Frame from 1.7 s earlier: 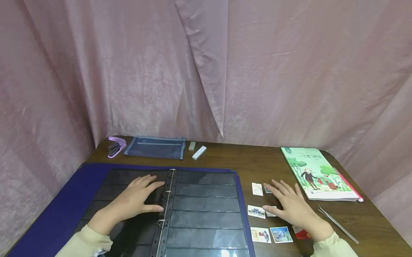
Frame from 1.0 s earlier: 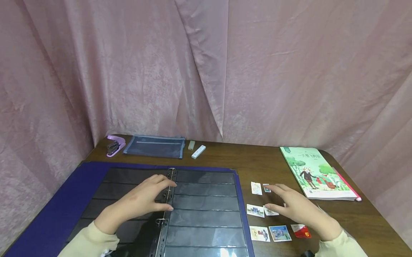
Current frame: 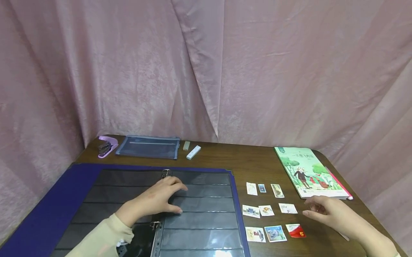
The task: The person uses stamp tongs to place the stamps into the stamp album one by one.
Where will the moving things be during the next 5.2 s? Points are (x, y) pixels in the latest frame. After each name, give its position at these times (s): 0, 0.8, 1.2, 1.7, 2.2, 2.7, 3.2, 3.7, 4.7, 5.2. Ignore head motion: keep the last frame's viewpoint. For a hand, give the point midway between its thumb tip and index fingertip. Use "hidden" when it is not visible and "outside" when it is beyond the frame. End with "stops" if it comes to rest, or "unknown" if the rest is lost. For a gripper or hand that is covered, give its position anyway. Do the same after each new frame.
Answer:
metal stamp tongs: (342, 235) (328, 220) (328, 221) (330, 218) (327, 208) (324, 202) (303, 191) (291, 184) (274, 183) (270, 184)
right hand: (300, 209) (321, 218) (323, 219) (326, 217) (326, 211) (321, 203) (306, 192) (289, 186) (271, 184) (269, 185)

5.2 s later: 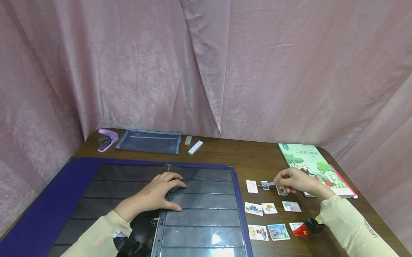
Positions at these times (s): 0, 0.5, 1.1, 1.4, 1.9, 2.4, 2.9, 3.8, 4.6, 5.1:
metal stamp tongs: (276, 183) (273, 185) (269, 185) (269, 185) (271, 184) (269, 183) (262, 181) (244, 172) (228, 167) (218, 168)
pale white stamp: (252, 186) (249, 188) (245, 188) (245, 189) (248, 187) (244, 185) (237, 183) (219, 175) (204, 168) (195, 170)
right hand: (272, 183) (270, 185) (266, 185) (265, 185) (268, 184) (266, 183) (259, 180) (241, 172) (225, 167) (215, 169)

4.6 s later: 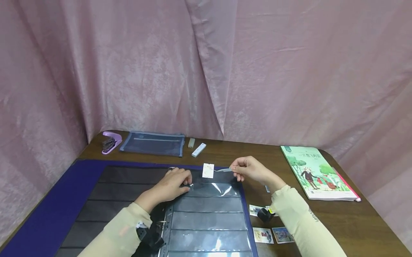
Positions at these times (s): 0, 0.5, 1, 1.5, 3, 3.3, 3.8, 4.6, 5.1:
metal stamp tongs: (232, 169) (222, 171) (219, 175) (217, 178) (215, 177) (215, 175) (225, 169) (247, 169) (265, 175)
pale white stamp: (208, 171) (199, 172) (196, 179) (194, 185) (194, 188) stops
right hand: (229, 169) (219, 171) (216, 175) (214, 178) (212, 176) (214, 175) (223, 168) (247, 168) (264, 175)

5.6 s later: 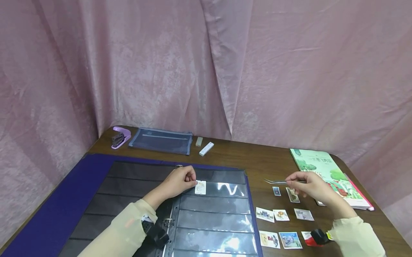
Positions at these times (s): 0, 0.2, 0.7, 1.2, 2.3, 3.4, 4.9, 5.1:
metal stamp tongs: (285, 183) (291, 185) (296, 187) (298, 189) (300, 183) (261, 169) (232, 175) (231, 176)
small blue stamp: (277, 191) (277, 191) (277, 191) (277, 191) (277, 185) (239, 174) (213, 182) (212, 184)
right hand: (284, 182) (289, 184) (293, 186) (293, 189) (295, 182) (258, 168) (229, 174) (228, 175)

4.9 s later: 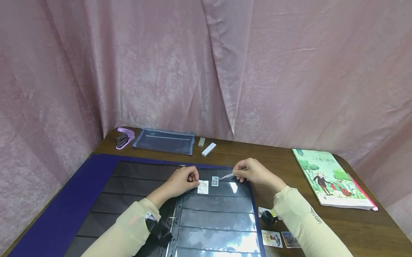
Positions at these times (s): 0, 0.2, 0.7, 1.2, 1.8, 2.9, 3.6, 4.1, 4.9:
metal stamp tongs: (234, 174) (234, 175) (232, 177) (232, 177) (232, 178) (246, 169) (264, 169) (283, 173) (309, 185)
right hand: (232, 173) (230, 174) (229, 177) (230, 177) (229, 177) (243, 168) (264, 168) (281, 174) (307, 184)

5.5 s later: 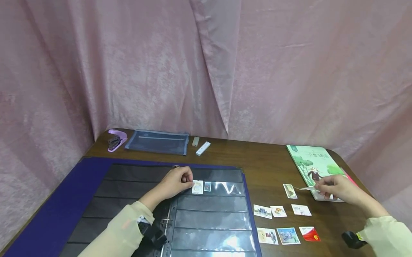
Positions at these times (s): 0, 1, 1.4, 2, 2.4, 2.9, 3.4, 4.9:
metal stamp tongs: (314, 188) (314, 188) (312, 188) (314, 186) (313, 181) (302, 177) (281, 174) (249, 165)
tall olive-green stamp: (290, 191) (290, 191) (290, 191) (290, 189) (288, 184) (277, 180) (257, 177) (226, 168)
right hand: (313, 188) (312, 188) (310, 189) (313, 186) (312, 181) (299, 176) (279, 172) (246, 165)

